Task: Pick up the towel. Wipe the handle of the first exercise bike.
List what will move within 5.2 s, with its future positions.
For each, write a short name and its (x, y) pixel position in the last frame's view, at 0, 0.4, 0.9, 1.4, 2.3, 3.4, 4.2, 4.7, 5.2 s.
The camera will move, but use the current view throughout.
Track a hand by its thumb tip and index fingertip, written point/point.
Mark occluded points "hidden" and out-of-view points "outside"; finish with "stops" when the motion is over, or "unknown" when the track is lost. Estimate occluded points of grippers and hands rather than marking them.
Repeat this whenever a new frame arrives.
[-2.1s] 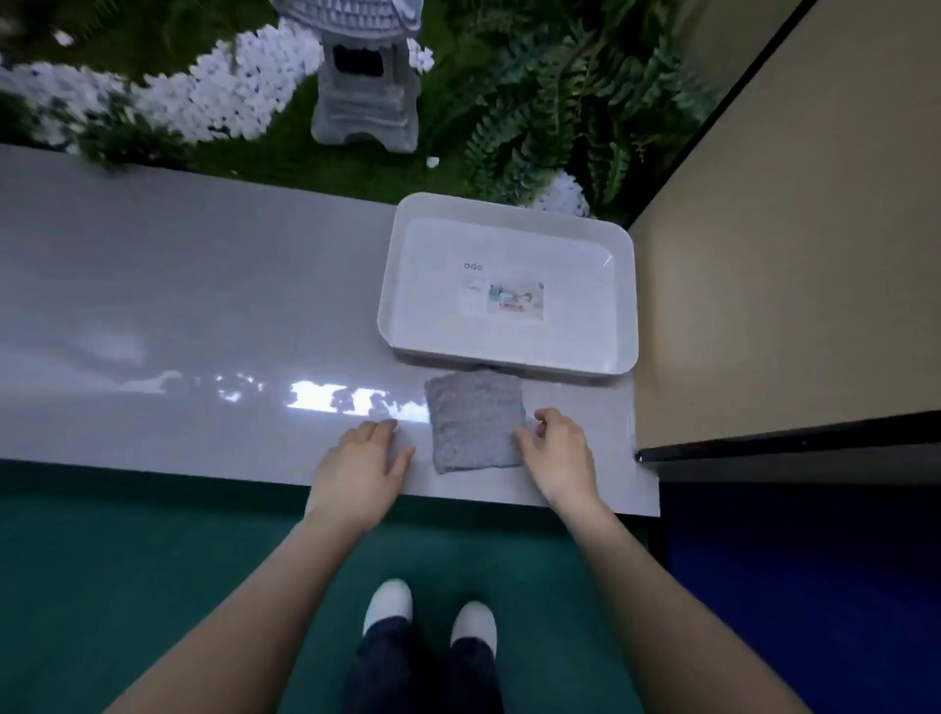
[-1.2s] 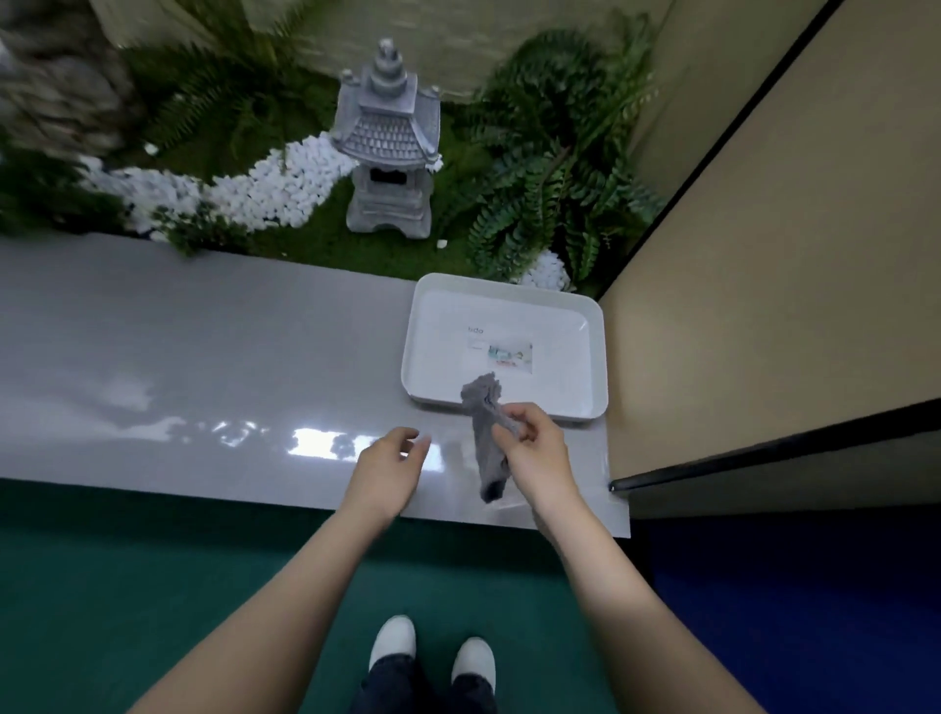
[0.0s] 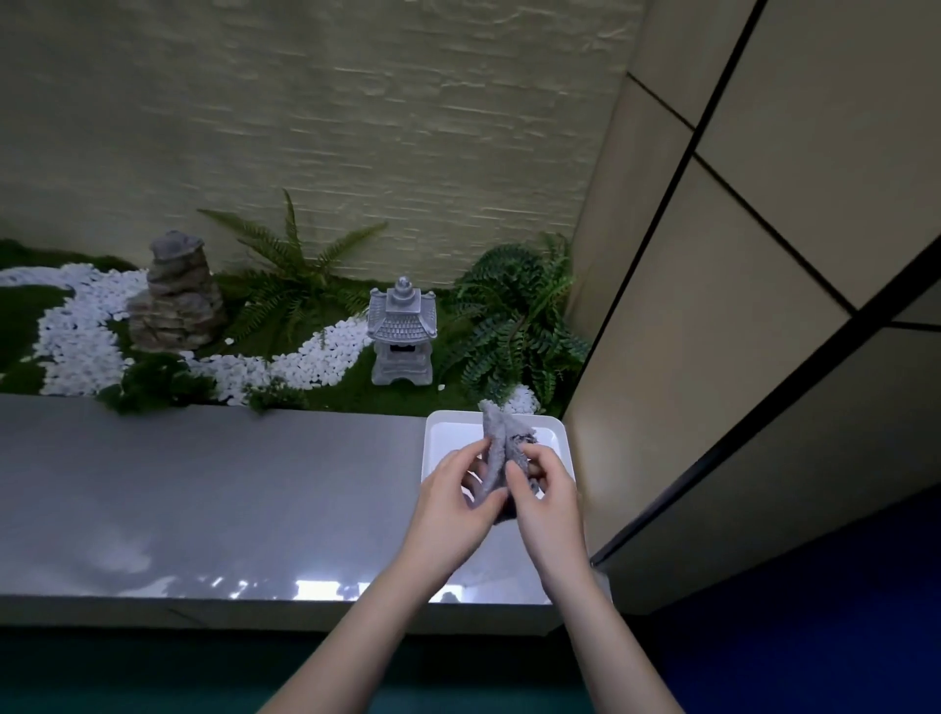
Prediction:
small gray towel: (504, 453) (503, 497) (434, 510) (411, 568) outside hidden hidden hidden hidden
left hand: (511, 487)/(510, 444) (482, 512)/(487, 482) (422, 460)/(435, 463) (343, 544)/(349, 545) outside unknown
right hand: (509, 461)/(509, 448) (515, 483)/(510, 484) (452, 494)/(436, 504) (397, 537)/(400, 536) outside unknown

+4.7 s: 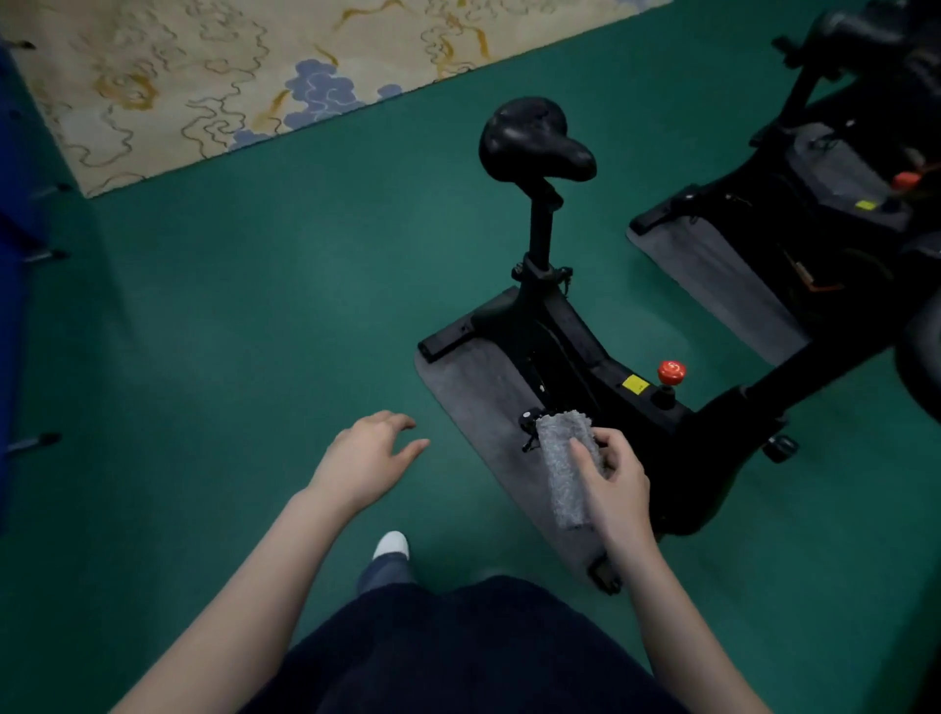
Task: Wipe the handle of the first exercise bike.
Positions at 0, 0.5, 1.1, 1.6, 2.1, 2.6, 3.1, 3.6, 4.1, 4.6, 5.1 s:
small gray towel: (569, 468) (626, 470) (704, 382) (744, 326) (907, 262) outside outside outside outside (937, 311) (929, 333)
left hand: (425, 435)/(411, 420) (484, 371)/(477, 360) (633, 308)/(631, 301) (726, 288)/(737, 290) (872, 240)/(903, 249) outside outside outside outside outside outside
right hand: (571, 440)/(575, 441) (640, 447)/(645, 449) (720, 366)/(733, 366) (763, 321)/(779, 321) (923, 262)/outside outside outside outside outside outside (905, 342)/outside

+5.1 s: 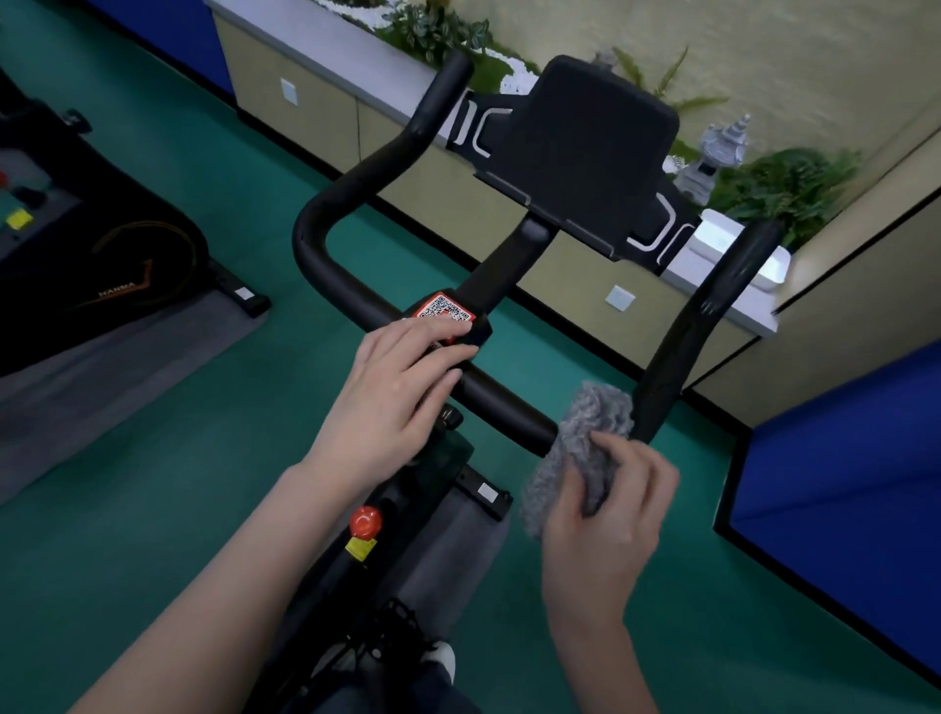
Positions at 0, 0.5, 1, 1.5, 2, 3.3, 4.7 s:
small gray towel: (579, 452) (493, 421) (513, 440) (481, 444) (453, 491) (451, 454) (628, 501)
left hand: (455, 368)/(468, 350) (425, 355)/(454, 351) (418, 355)/(450, 355) (420, 359)/(451, 356) (420, 362)/(451, 356) (437, 385)/(455, 354) (459, 399)/(460, 353)
right hand: (573, 463)/(590, 437) (480, 437)/(492, 418) (505, 453)/(520, 433) (479, 464)/(491, 440) (464, 470)/(472, 462) (457, 434)/(479, 401) (625, 499)/(651, 471)

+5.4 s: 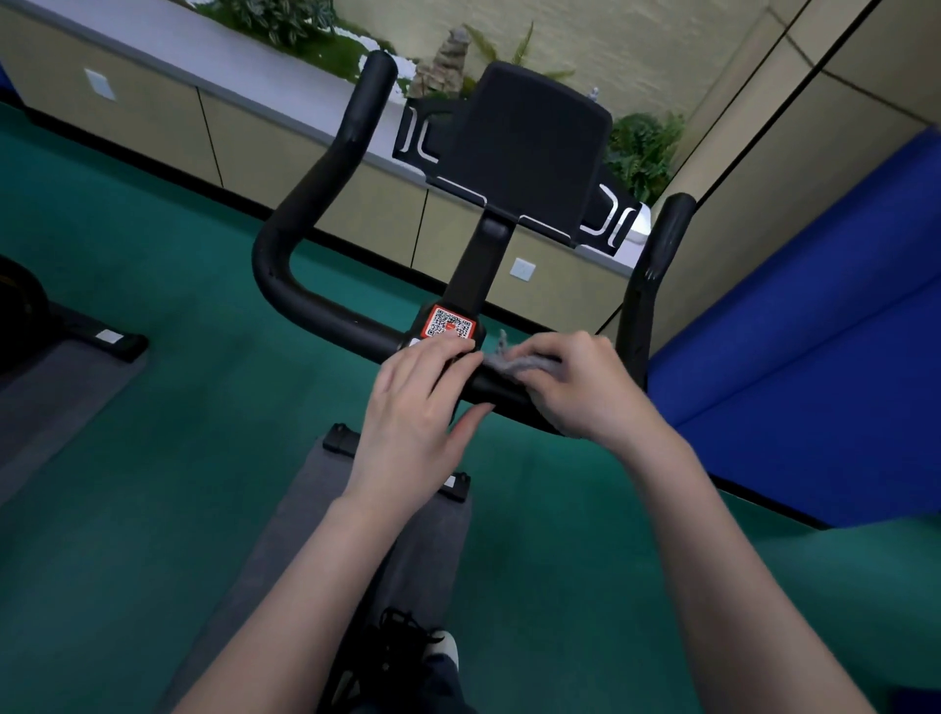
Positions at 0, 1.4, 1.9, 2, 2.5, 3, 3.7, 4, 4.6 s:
small gray towel: (522, 362) (602, 391) (626, 423) (648, 419) (622, 440) (586, 440) (604, 435) (662, 378) (588, 387)
left hand: (481, 399)/(469, 354) (568, 416)/(545, 391) (575, 410)/(546, 392) (575, 408)/(546, 393) (584, 403)/(563, 393) (589, 403)/(568, 398) (599, 410)/(580, 401) (590, 402)/(568, 397) (570, 396)/(551, 389)
right hand: (519, 367)/(502, 363) (607, 413)/(604, 381) (618, 441)/(635, 417) (636, 432)/(661, 412) (620, 438)/(642, 432) (581, 438)/(584, 420) (606, 425)/(603, 406) (659, 388)/(663, 361) (608, 374)/(569, 381)

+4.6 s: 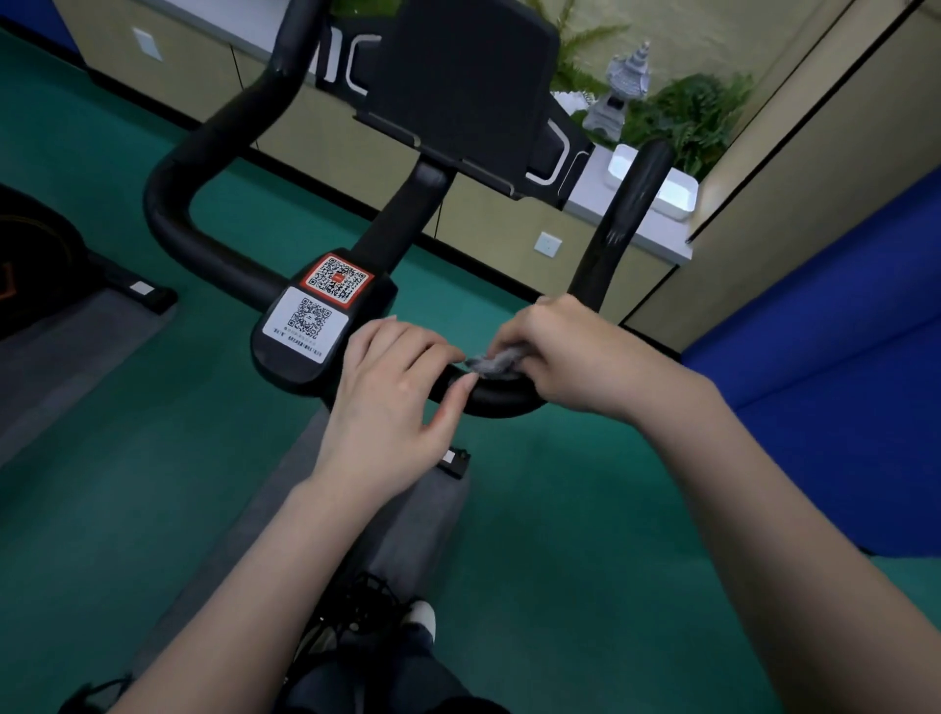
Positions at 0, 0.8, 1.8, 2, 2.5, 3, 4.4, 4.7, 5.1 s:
small gray towel: (503, 361) (545, 299) (605, 320) (605, 350) (589, 370) (559, 372) (593, 260) (573, 271) (566, 279)
left hand: (465, 367)/(452, 358) (526, 374)/(501, 376) (535, 389)/(515, 378) (538, 390)/(515, 378) (536, 389)/(513, 379) (538, 385)/(514, 376) (587, 333)/(558, 330) (587, 333)/(559, 330) (588, 333)/(558, 322)
right hand: (525, 347)/(484, 352) (575, 303)/(543, 287) (607, 335)/(616, 308) (598, 357)/(628, 332) (574, 370)/(578, 361) (552, 368)/(556, 357) (620, 287)/(597, 253) (600, 275)/(568, 265) (574, 270)/(542, 284)

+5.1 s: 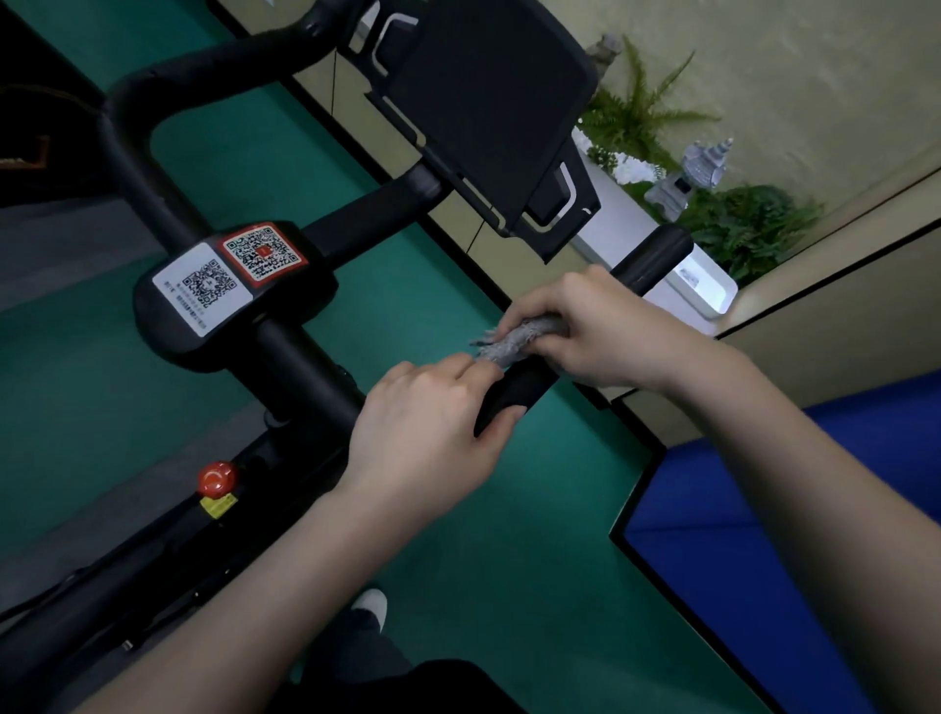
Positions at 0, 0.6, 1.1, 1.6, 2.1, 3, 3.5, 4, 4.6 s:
small gray towel: (522, 340) (534, 319) (540, 315) (613, 284) (626, 341) (565, 368) (616, 335) (681, 284) (651, 266)
left hand: (521, 408)/(496, 384) (524, 402)/(497, 386) (551, 381)/(520, 355) (553, 376)/(541, 342) (555, 377)/(543, 343) (580, 362)/(559, 324) (596, 337)/(583, 300) stops
right hand: (534, 333)/(495, 336) (564, 304)/(525, 312) (573, 316)/(537, 299) (639, 328)/(629, 291) (620, 342)/(645, 330) (557, 356)/(553, 331) (625, 317)/(617, 301) (687, 265)/(714, 246) (651, 288)/(645, 267)

